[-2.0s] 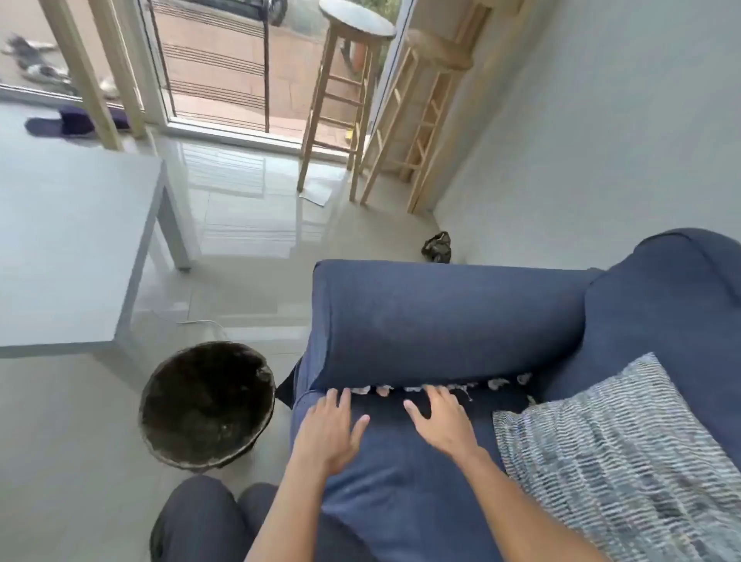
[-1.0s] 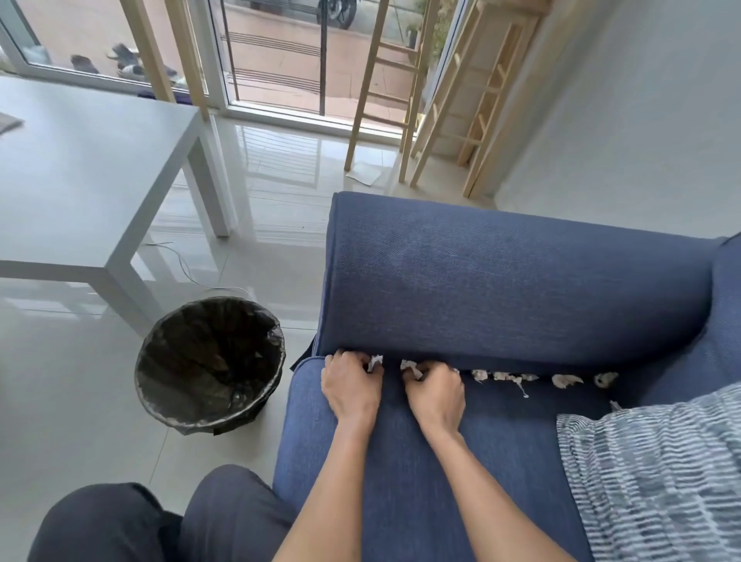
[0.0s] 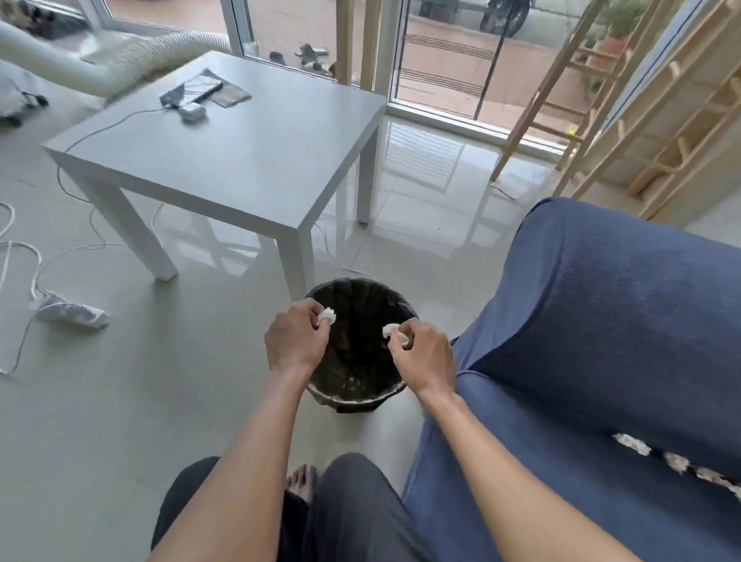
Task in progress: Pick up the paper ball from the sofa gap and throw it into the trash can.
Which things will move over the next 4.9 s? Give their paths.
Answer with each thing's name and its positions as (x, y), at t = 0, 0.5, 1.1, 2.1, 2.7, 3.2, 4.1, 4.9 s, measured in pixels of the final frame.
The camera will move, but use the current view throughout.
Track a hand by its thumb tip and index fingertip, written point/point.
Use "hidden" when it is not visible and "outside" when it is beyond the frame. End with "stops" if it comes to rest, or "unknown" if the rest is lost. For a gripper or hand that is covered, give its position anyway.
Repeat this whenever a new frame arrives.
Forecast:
white paper ball: (328, 315) (341, 341) hidden (345, 369) (345, 369) (345, 369) hidden hidden
off-white paper ball: (394, 333) (390, 335) hidden (358, 361) (358, 361) (358, 361) hidden hidden
white paper ball: (631, 443) (631, 443) (631, 443) (631, 443) (624, 431) (441, 375) hidden hidden
off-white paper ball: (676, 461) (676, 461) hidden hidden (642, 472) (506, 453) (387, 370) (358, 376)
left hand: (328, 312)/(325, 314) (326, 318)/(320, 316) (405, 257)/(396, 269) (663, 460)/(602, 446) (626, 431)/(612, 432) (447, 372)/(426, 384) (303, 296)/(306, 299) (586, 430)/(560, 428)
right hand: (400, 332)/(399, 334) (380, 316)/(388, 319) (495, 329)/(499, 328) (672, 457)/(676, 473) (692, 465)/(693, 474) (550, 436)/(551, 454) (382, 325)/(399, 318) (740, 502)/(736, 500)

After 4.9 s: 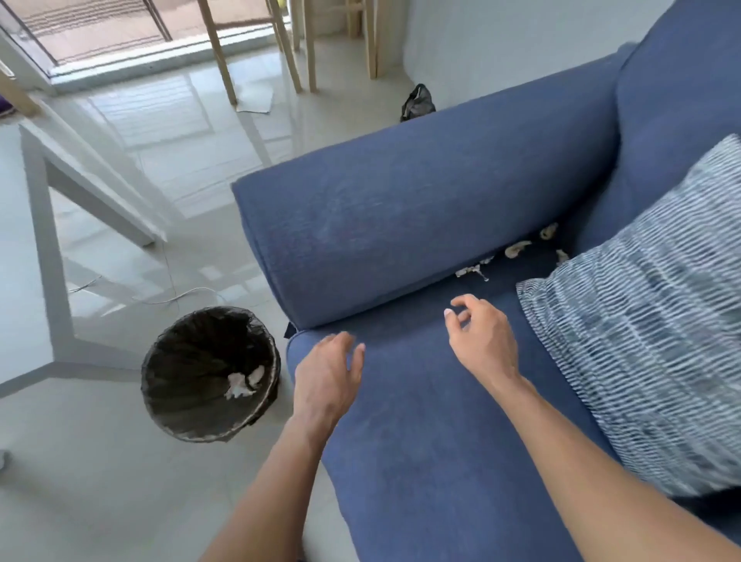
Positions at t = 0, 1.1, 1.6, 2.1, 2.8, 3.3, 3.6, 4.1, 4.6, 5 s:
ragged twisted paper ball: (470, 271) (470, 271) (469, 270) (422, 316) (147, 421) (114, 410) (123, 399) (181, 384) hidden hidden
tiny paper ball: (486, 260) hidden hidden (470, 294) (241, 375) (209, 388) (189, 394) hidden hidden hidden
left hand: (360, 341)/(353, 345) (460, 271)/(443, 278) (459, 274)/(456, 279) (414, 315)/(409, 323) (146, 413)/(143, 411) (120, 406)/(114, 403) (123, 390)/(122, 392) (158, 391)/(147, 399) (316, 395)/(309, 339) (477, 343)/(453, 294)
right hand: (449, 309)/(452, 304) (494, 266)/(495, 268) (499, 264)/(494, 263) (475, 294)/(475, 301) (238, 374)/(240, 382) (197, 374)/(204, 373) (216, 373)/(213, 375) (238, 364)/(233, 365) (397, 352)/(422, 317) (507, 281)/(528, 252)

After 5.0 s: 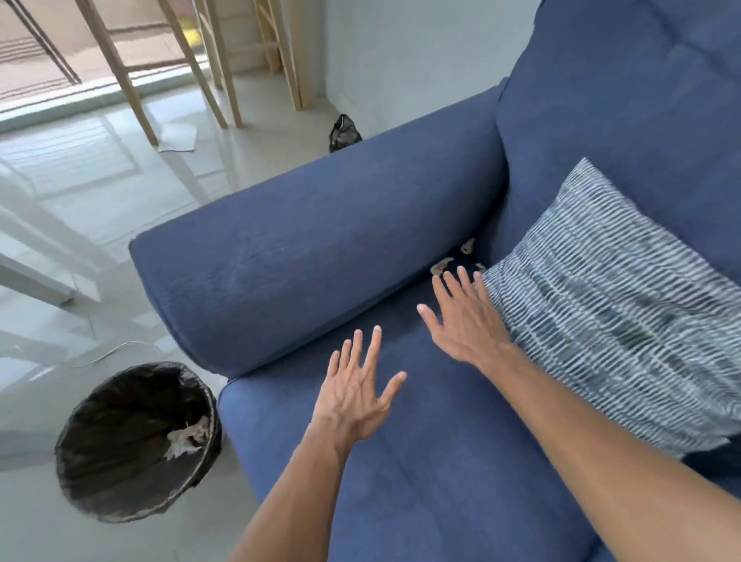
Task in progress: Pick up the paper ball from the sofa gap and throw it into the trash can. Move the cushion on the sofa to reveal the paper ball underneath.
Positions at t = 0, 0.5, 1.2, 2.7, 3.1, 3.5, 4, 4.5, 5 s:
curved beige paper ball: (441, 265) (441, 265) (439, 269) (278, 400) (85, 484) (23, 497) (57, 472) hidden hidden
small beige paper ball: (468, 246) (468, 246) hidden (357, 356) (172, 437) (119, 454) hidden hidden hidden
left hand: (400, 370)/(374, 324) (428, 300)/(420, 280) (435, 275)/(435, 281) (260, 401)/(269, 404) (72, 488)/(70, 489) (3, 497)/(11, 500) (40, 472)/(38, 465) (180, 461)/(178, 456) (432, 378)/(415, 357)
right hand: (423, 305)/(441, 274) (455, 272)/(458, 260) (459, 261)/(457, 255) (354, 360)/(351, 357) (166, 435)/(166, 428) (104, 441)/(117, 436) (139, 436)/(143, 436) (264, 413)/(270, 416) (584, 393)/(604, 400)

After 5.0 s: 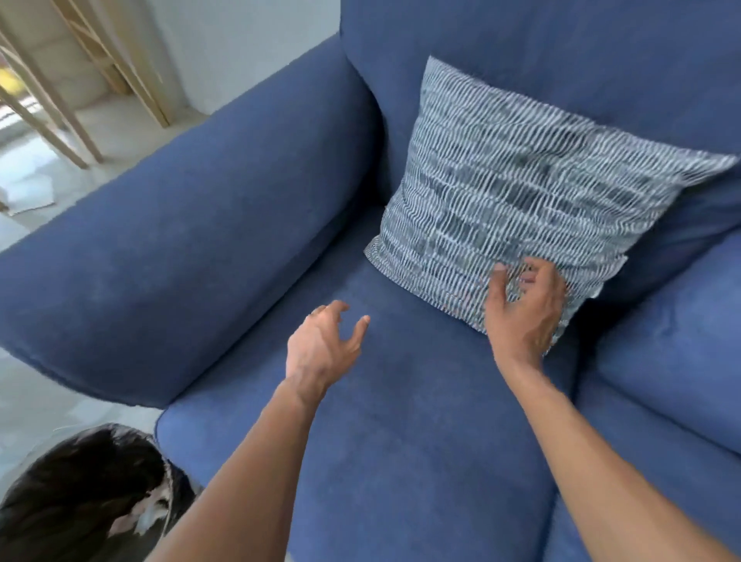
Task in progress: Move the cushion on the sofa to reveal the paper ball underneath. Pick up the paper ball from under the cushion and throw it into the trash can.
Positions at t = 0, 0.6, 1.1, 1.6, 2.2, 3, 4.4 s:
striped cushion: (521, 203) (505, 233) (421, 308) (400, 375) (391, 395) (383, 404) (395, 381)
left hand: (367, 314)/(346, 304) (460, 201)/(418, 183) (389, 220)/(359, 222) (362, 287)/(337, 289) (361, 319)/(336, 323) (360, 319)/(311, 317) (400, 210)/(390, 212)
right hand: (500, 266)/(520, 267) (543, 227)/(596, 231) (487, 267)/(522, 275) (458, 324)/(498, 347) (461, 359)/(486, 381) (481, 381)/(516, 408) (535, 282)/(535, 290)

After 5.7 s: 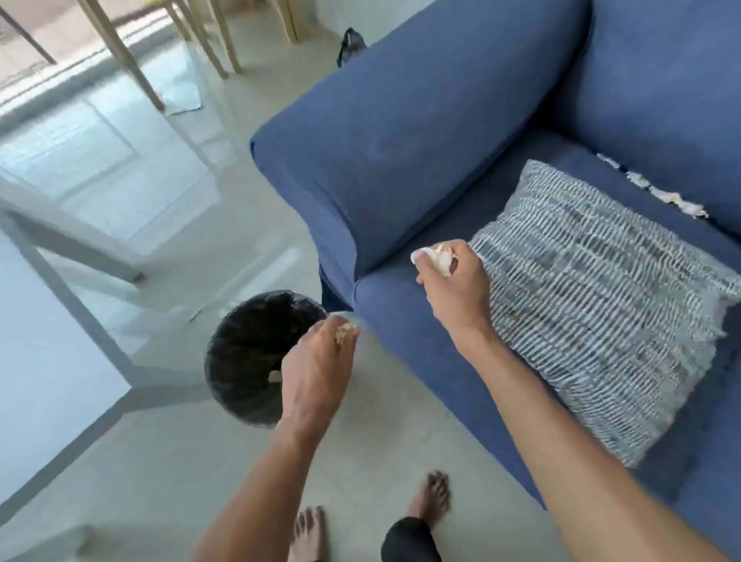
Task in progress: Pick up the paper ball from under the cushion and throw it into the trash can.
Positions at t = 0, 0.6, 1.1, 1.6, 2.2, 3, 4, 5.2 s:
tan paper ball: (345, 331) (179, 401) hidden hidden hidden hidden hidden hidden
thin white paper ball: (608, 160) (608, 160) (608, 160) (608, 160) (608, 160) hidden (590, 139) (292, 309)
large white paper ball: (434, 258) (302, 355) stops
left hand: (351, 327)/(348, 336) (192, 388)/(192, 384) (239, 386)/(223, 363) (489, 240)/(479, 209) (600, 163)/(583, 152) (625, 161)/(591, 161) (596, 140)/(588, 142) (303, 304)/(293, 313)
right hand: (418, 253)/(427, 263) (289, 370)/(302, 351) (343, 364)/(344, 352) (643, 247)/(661, 233) (693, 226)/(703, 233) (691, 199)/(696, 210) (719, 214)/(714, 205) (422, 269)/(414, 291)

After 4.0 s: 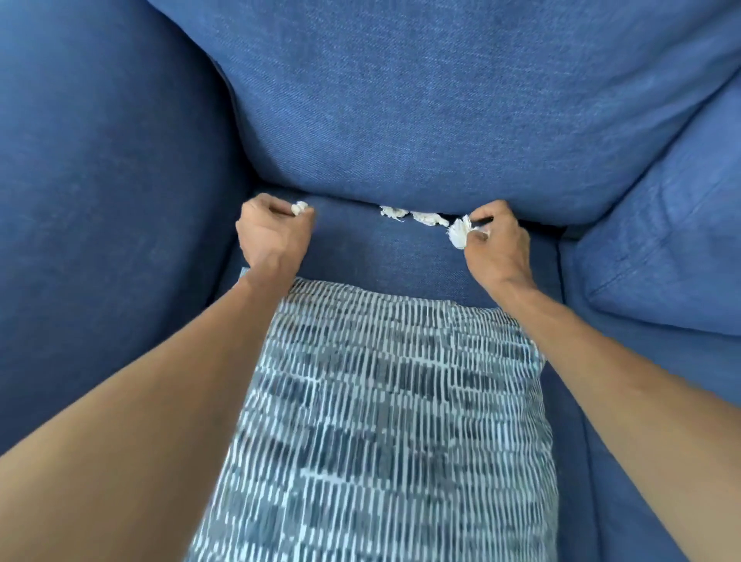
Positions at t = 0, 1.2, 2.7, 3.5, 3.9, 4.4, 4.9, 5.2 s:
thin white paper ball: (300, 209) outside outside hidden hidden hidden hidden hidden
left hand: (307, 206)/(299, 214) outside outside outside/(176, 503) (344, 325)/(307, 254) (374, 238)/(347, 216) (393, 210)/(372, 212) (406, 210)/(376, 219)
right hand: (481, 233)/(472, 221) outside outside (342, 497)/(395, 371) (455, 280)/(494, 232) (421, 230)/(452, 228) (427, 213)/(435, 215) (449, 213)/(440, 225)

